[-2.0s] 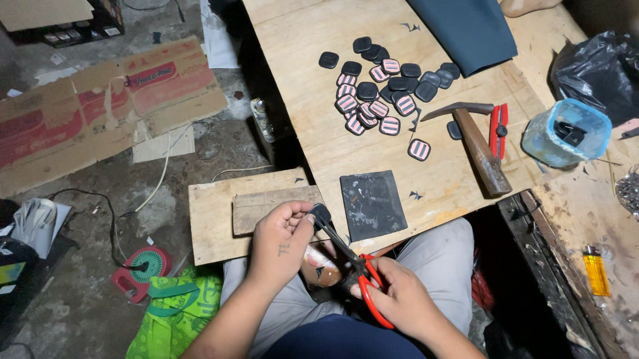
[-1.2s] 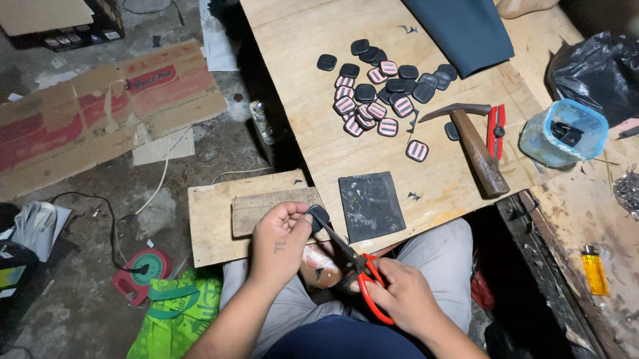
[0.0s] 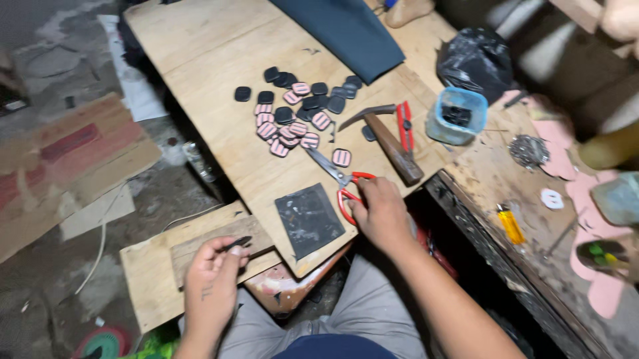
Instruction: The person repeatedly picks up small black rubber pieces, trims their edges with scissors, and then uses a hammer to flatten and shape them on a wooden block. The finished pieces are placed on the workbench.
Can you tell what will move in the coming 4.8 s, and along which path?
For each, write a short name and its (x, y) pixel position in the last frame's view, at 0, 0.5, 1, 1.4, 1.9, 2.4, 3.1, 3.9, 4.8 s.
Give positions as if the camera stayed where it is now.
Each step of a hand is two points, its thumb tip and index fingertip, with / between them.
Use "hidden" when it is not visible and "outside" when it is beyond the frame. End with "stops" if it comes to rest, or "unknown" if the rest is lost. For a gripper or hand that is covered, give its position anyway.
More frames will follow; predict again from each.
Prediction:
black rubber piece with striped face: (239, 243) (228, 229) stops
left hand: (237, 250)/(236, 240) (229, 223)/(223, 220) (229, 216)/(223, 215) (232, 212)/(223, 211) (234, 214)/(224, 212) (229, 216)/(221, 214) stops
right hand: (351, 203)/(360, 182) (367, 206)/(376, 185) (634, 296)/outside outside outside outside outside outside outside

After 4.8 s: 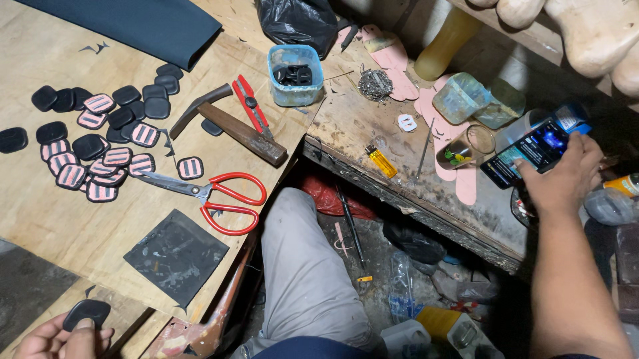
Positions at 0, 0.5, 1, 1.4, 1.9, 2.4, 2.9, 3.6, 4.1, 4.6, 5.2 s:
red-handled scissors: (205, 191) (205, 191) (205, 191) (210, 191) (219, 182) stops
wooden-handled hammer: (235, 127) (235, 127) (235, 127) (235, 127) (235, 129) (226, 250) (206, 338) (228, 335) (220, 312) (214, 343) (232, 337)
black rubber piece with striped face: (87, 314) (87, 315) (144, 327) (91, 351) (99, 339) (114, 325) (135, 329) (147, 331) (168, 340) (151, 327) (177, 347)
left hand: (83, 303)/(74, 303) (82, 306)/(70, 302) (139, 333)/(121, 321) outside/(68, 349) (87, 357)/(80, 346) (103, 339)/(94, 330) (131, 345)/(135, 337) (144, 344)/(129, 327) (160, 348)/(151, 331) (142, 344)/(139, 337) (160, 357)/(165, 350)
right hand: (515, 161)/(577, 129) (523, 158)/(574, 130) (198, 324)/(183, 299) (203, 243)/(196, 217) (245, 161)/(255, 134) (202, 289)/(191, 272) outside/(164, 352) outside/(196, 351) (191, 339)/(199, 313) outside/(189, 357) outside/(208, 356)

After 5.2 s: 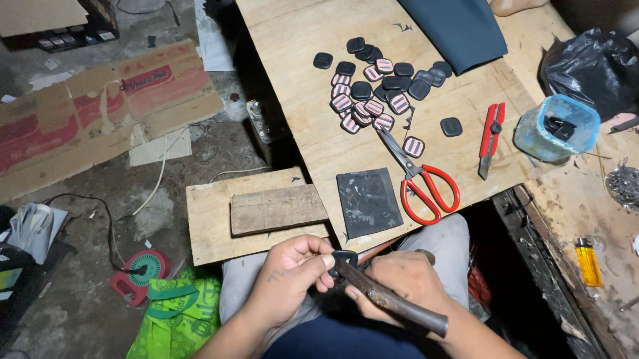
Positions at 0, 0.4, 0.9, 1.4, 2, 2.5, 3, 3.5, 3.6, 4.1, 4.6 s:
wooden-handled hammer: (391, 291) (379, 267) (311, 214) (299, 212) (288, 219) (286, 225) (355, 256) (344, 294) (347, 290) (347, 285) (352, 286)
black rubber piece with striped face: (343, 262) (302, 213) (277, 213) (270, 211) (270, 208) (272, 211) (275, 217) (302, 237) (310, 241) (310, 235) (319, 255)
left hand: (331, 259)/(334, 257) (289, 224)/(290, 221) (283, 228)/(267, 201) (273, 222)/(257, 196) (271, 226)/(257, 198) (272, 230)/(249, 192) (270, 221)/(270, 204) (298, 240)/(303, 221) (295, 251)/(306, 237) (295, 241)/(305, 222) (302, 260)/(318, 248)
right hand: (353, 293)/(375, 289) (349, 265)/(372, 257) (320, 236)/(316, 220) (313, 222)/(295, 198) (295, 237)/(288, 209) (292, 241)/(284, 211) (340, 266)/(340, 242) (334, 289)/(327, 260) (336, 290)/(328, 265) (337, 288)/(328, 261) (335, 288)/(330, 272)

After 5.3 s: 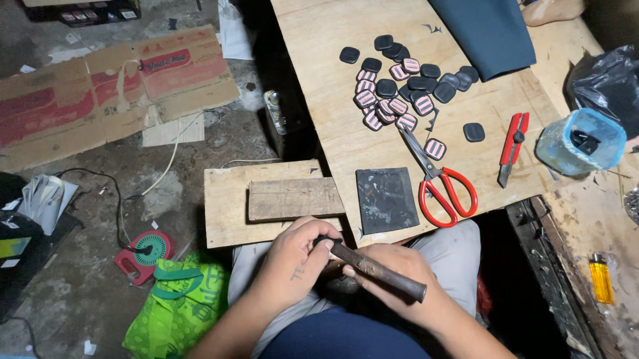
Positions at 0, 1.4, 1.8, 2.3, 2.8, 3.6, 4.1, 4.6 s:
wooden-handled hammer: (379, 273) (374, 266) (354, 195) (326, 205) (322, 199) (319, 194) stops
black rubber piece with striped face: (327, 242) (316, 204) (303, 199) (301, 195) (297, 195) (295, 188) (297, 195) (295, 196)
left hand: (324, 245)/(333, 239) (304, 213)/(306, 204) (297, 219)/(299, 204) (293, 209)/(287, 187) (294, 209)/(287, 189) (291, 209)/(294, 200) (295, 217)/(296, 208) (295, 216)/(296, 208)
right hand: (348, 274)/(354, 264) (358, 268)/(365, 258) (350, 215)/(349, 184) (327, 223)/(313, 189) (318, 217)/(313, 192) (315, 207)/(312, 186) (317, 212)/(315, 197) (314, 206)/(310, 185)

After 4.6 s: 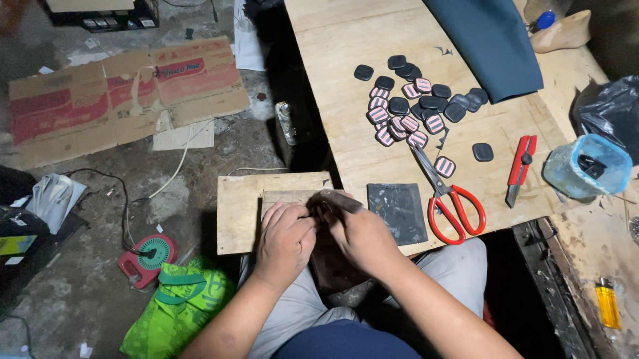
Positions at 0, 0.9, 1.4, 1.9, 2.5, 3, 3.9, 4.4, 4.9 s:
red-handled scissors: (441, 189) (441, 189) (441, 189) (441, 189) (441, 189) (441, 189) (466, 198) (452, 218) (494, 187)
wooden-handled hammer: (337, 208) (430, 206) stops
black rubber piece with striped face: (313, 209) (352, 226) (428, 186) hidden hidden hidden hidden hidden hidden
black rubber piece: (398, 105) (398, 105) (398, 105) (398, 105) (398, 96) (445, 128) (352, 243) (351, 231) (348, 235)
left hand: (312, 229)/(313, 221) (339, 223)/(342, 227) (333, 196)/(325, 198) (329, 193)/(322, 196) (331, 190)/(323, 194) (329, 201)/(323, 203) (361, 252)/(357, 227) (352, 238)/(349, 223) (350, 238)/(348, 227)
right hand: (331, 219)/(327, 199) (382, 228)/(382, 212) (444, 193)/(441, 185) (497, 156)/(497, 149) (403, 97)/(407, 75) (455, 127)/(459, 128) (471, 218)/(486, 203) (453, 241)/(467, 220) (489, 206)/(509, 197)

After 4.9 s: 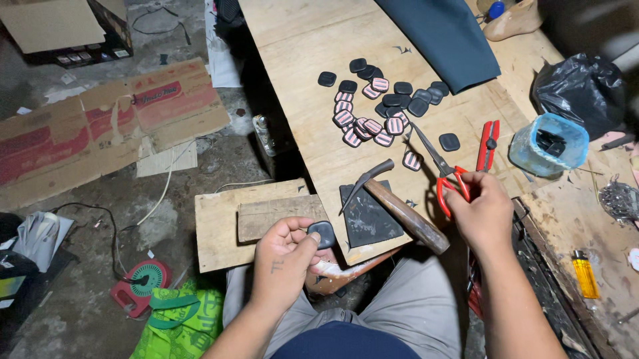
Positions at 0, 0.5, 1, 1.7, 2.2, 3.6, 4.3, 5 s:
wooden-handled hammer: (397, 208) (397, 208) (402, 194) (366, 275) (378, 278) (383, 260) (378, 282) (371, 289)
black rubber piece: (321, 234) (316, 233) (312, 230) (328, 238) (338, 258) (334, 251) (335, 259) (315, 237)
left hand: (314, 236)/(313, 225) (316, 239)/(316, 223) (309, 232)/(306, 225) (319, 242)/(319, 235) (322, 255)/(325, 253) (322, 252)/(323, 247) (324, 260)/(327, 258) (306, 242)/(309, 238)
right hand: (449, 190)/(467, 179) (424, 196)/(439, 189) (393, 230)/(411, 212) (350, 279)/(347, 257) (343, 284)/(360, 273) (353, 261)/(366, 249) (338, 285)/(356, 276) (333, 288)/(360, 278)

